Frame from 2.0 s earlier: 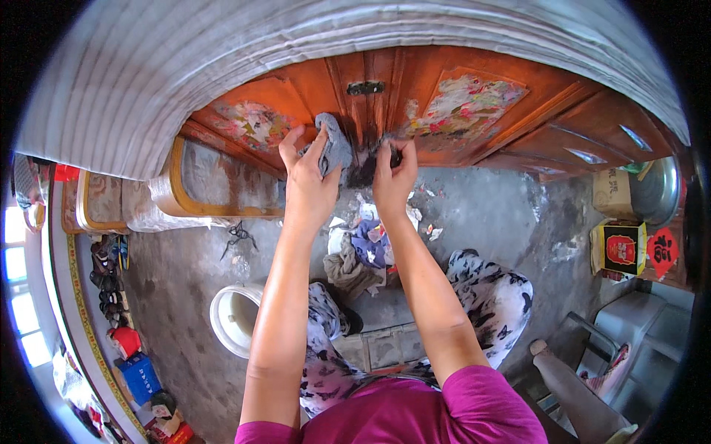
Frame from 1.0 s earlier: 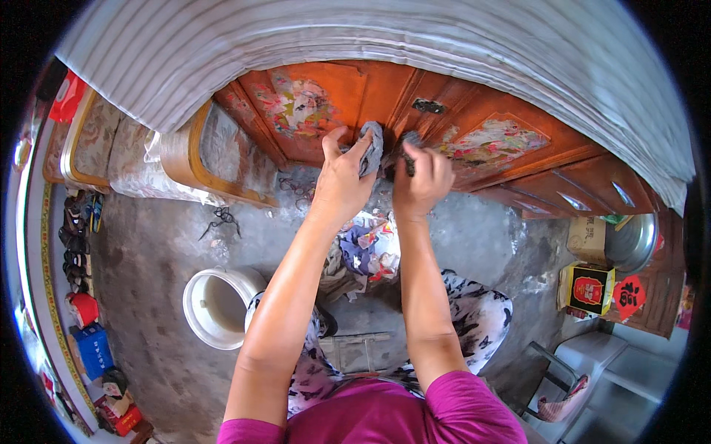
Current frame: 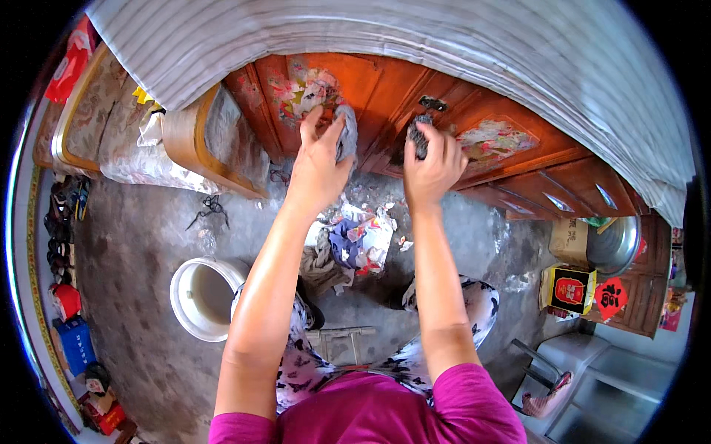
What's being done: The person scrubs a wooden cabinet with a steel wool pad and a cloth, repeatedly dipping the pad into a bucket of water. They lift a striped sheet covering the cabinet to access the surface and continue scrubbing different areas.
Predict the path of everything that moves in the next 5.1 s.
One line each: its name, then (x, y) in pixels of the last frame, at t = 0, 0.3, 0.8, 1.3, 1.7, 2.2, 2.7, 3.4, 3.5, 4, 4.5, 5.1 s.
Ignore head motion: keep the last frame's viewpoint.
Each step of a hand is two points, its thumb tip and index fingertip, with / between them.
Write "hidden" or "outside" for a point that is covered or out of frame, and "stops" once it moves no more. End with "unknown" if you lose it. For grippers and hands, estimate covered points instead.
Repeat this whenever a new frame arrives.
grey cloth: (347, 132) (345, 121) (345, 122) (346, 126) (344, 124) (338, 128) (321, 136) (287, 146) (289, 149) (320, 161) (297, 159) (282, 158)
steel wool pad: (419, 134) (403, 151) (401, 154) (412, 174) (404, 161) (394, 160) (383, 154) (351, 115) (354, 88) (348, 83) (271, 82) (282, 113)
left hand: (346, 157)/(339, 116) (349, 147)/(337, 105) (349, 147)/(339, 105) (347, 148)/(338, 105) (344, 150)/(336, 105) (337, 152)/(333, 110) (318, 157)/(309, 120) (260, 121)/(279, 120) (262, 127)/(283, 126) (284, 145)/(303, 133) (263, 154)/(271, 140) (251, 155)/(258, 145)
right hand: (411, 140)/(420, 130) (398, 160)/(404, 150) (399, 157)/(405, 149) (406, 166)/(414, 160) (401, 159)/(408, 151) (390, 164)/(394, 152) (380, 164)/(383, 153) (358, 115)/(346, 105) (360, 92)/(344, 82) (357, 84)/(339, 71) (283, 84)/(266, 77) (292, 109)/(279, 103)

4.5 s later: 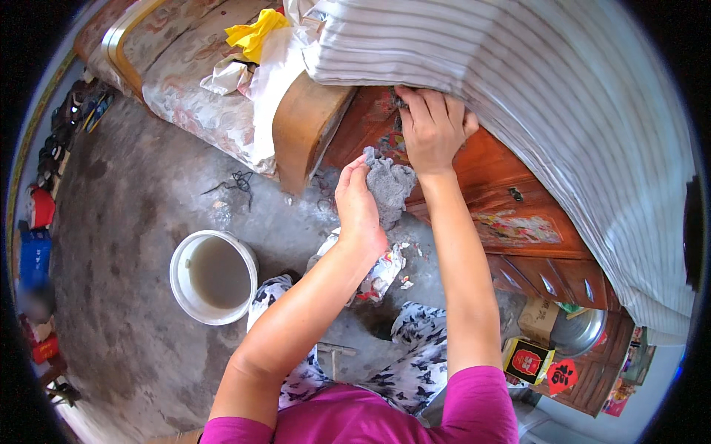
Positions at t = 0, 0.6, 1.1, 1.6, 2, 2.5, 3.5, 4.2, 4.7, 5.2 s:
grey cloth: (389, 184) (381, 178) (380, 181) (379, 183) (375, 196) (375, 193) (374, 190) stops
steel wool pad: (399, 105) (381, 133) (379, 142) (375, 151) (370, 160) (367, 150) (364, 146) (364, 144) (365, 148) (365, 142)
left hand: (360, 165)/(370, 155) (353, 162)/(360, 155) (349, 161)/(358, 155) (355, 157)/(362, 157) (363, 152)/(368, 154) (357, 146)/(361, 145) (356, 145)/(361, 141) (358, 144)/(361, 142) (359, 145)/(363, 142) (354, 141)/(359, 138)
right hand: (407, 113)/(398, 100) (391, 134)/(383, 123) (389, 137)/(379, 127) (384, 144)/(380, 133) (402, 132)/(378, 134) (405, 108)/(385, 112) (398, 109)/(384, 115) (395, 111)/(379, 121) (394, 114)/(381, 127) (395, 113)/(377, 113)

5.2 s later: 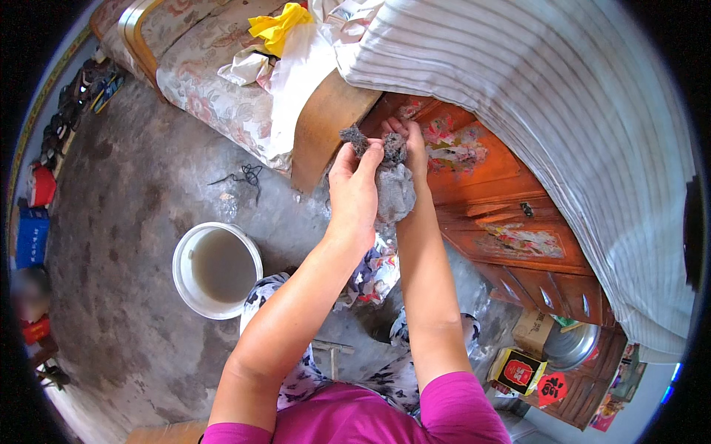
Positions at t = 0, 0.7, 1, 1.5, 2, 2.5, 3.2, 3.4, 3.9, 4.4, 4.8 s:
grey cloth: (394, 192) (370, 182) (366, 177) (369, 179) (369, 179) (376, 179) (381, 183) (410, 208) (410, 205) (418, 209) (411, 209)
steel wool pad: (386, 147) (360, 138) (357, 132) (361, 135) (360, 136) (366, 135) (369, 140) (394, 147) (392, 117) (404, 117) (414, 116)
left hand: (375, 145)/(379, 141) (348, 137)/(352, 135) (336, 135)/(342, 128) (340, 137)/(344, 130) (345, 136)/(350, 132) (350, 137)/(354, 132) (365, 144)/(369, 142) (400, 160)/(391, 155) (394, 165)/(398, 161) (399, 171)/(405, 169) (393, 173)/(402, 171)
right hand: (411, 118)/(392, 117) (381, 167)/(365, 161) (407, 106)/(379, 117) (408, 100)/(379, 110) (410, 103)/(382, 115) (414, 104)/(386, 114) (397, 122)/(383, 115) (404, 151)/(404, 135) (397, 130)/(388, 113) (395, 141)/(389, 127) (426, 123)/(411, 107)

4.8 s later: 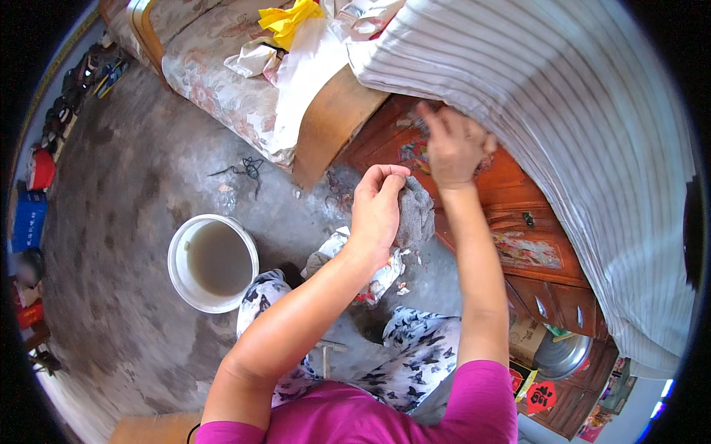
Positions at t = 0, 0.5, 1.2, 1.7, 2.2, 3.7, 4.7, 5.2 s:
grey cloth: (414, 213) (412, 210) (404, 208) (402, 210) (405, 207) (401, 204) (377, 190) (374, 188)
steel wool pad: (422, 120) (411, 116) (382, 127) (384, 127) (400, 111) (413, 103) (417, 121) (429, 118)
left hand: (399, 176)/(407, 174) (394, 175)/(403, 173) (383, 174)/(394, 169) (378, 172)/(389, 167) (382, 171)/(392, 169) (375, 172)/(385, 167) (347, 166)/(363, 165) (345, 166)/(357, 162)
right hand: (433, 128)/(420, 111) (417, 129)/(408, 116) (388, 131)/(389, 123) (392, 128)/(390, 119) (399, 118)/(395, 110) (416, 103)/(411, 85) (415, 127)/(412, 112) (423, 128)/(417, 108)

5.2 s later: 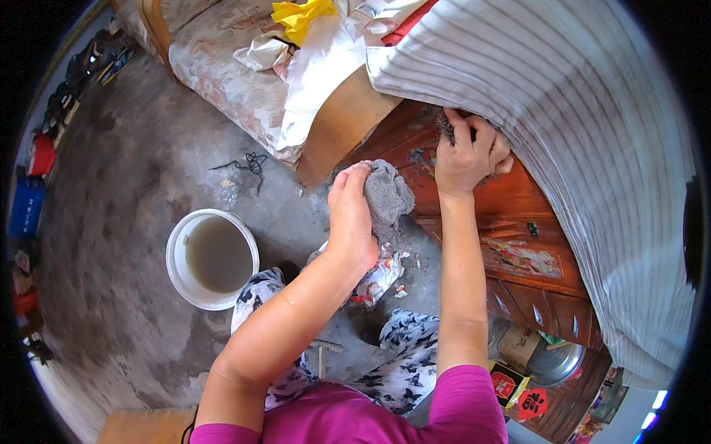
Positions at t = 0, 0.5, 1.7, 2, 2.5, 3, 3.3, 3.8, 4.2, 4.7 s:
grey cloth: (388, 193) (387, 189) (422, 260) (418, 269) (441, 258) (446, 259) (446, 253) (436, 254) stops
steel wool pad: (446, 125) (428, 124) (442, 215) (466, 222) (371, 169) (403, 134) (348, 187) (207, 254) (228, 251) (217, 251)
left hand: (360, 168)/(372, 165) (354, 163)/(373, 163) (442, 210)/(436, 206) (466, 220)/(451, 212) (377, 159)/(363, 149) (394, 130)/(392, 121) (331, 172)/(329, 166) (200, 240)/(195, 239) (227, 259)/(221, 244) (222, 267)/(216, 251)
right hand: (439, 135)/(434, 114) (432, 135)/(425, 116) (441, 223)/(453, 204) (451, 234)/(440, 220) (473, 238)/(456, 231) (475, 238)/(456, 232) (479, 233)/(457, 227) (469, 231)/(447, 225) (463, 230)/(444, 225) (469, 229)/(451, 223)

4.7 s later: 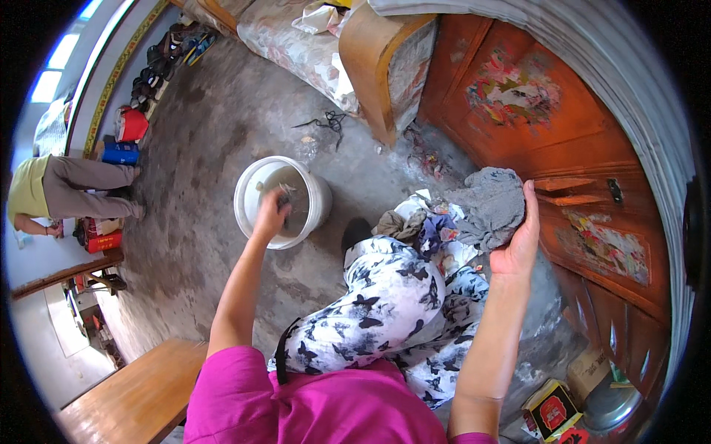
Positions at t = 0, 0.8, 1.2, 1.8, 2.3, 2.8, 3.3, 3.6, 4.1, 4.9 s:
grey cloth: (489, 208) (506, 210) (511, 209) (507, 211) (506, 213) (510, 215) (507, 214) (507, 214) (504, 213) (505, 218)
steel wool pad: (284, 199) (280, 230) (341, 183) (435, 75) (450, 72) (445, 64) (442, 65) (459, 49) (446, 76) (427, 113)
left hand: (287, 214)/(284, 199) (277, 233)/(282, 223) (346, 188)/(340, 173) (442, 71)/(429, 60) (456, 73)/(447, 63) (450, 62)/(439, 48) (451, 66)/(435, 57) (464, 62)/(457, 45) (448, 84)/(445, 65) (429, 114)/(426, 103)
right hand: (532, 183)/(511, 174) (547, 189)/(526, 180) (552, 189)/(531, 177) (550, 192)/(530, 179) (547, 195)/(527, 183) (550, 193)/(531, 181) (547, 195)/(527, 181) (544, 197)/(528, 184) (545, 195)/(527, 183) (552, 206)/(531, 191)

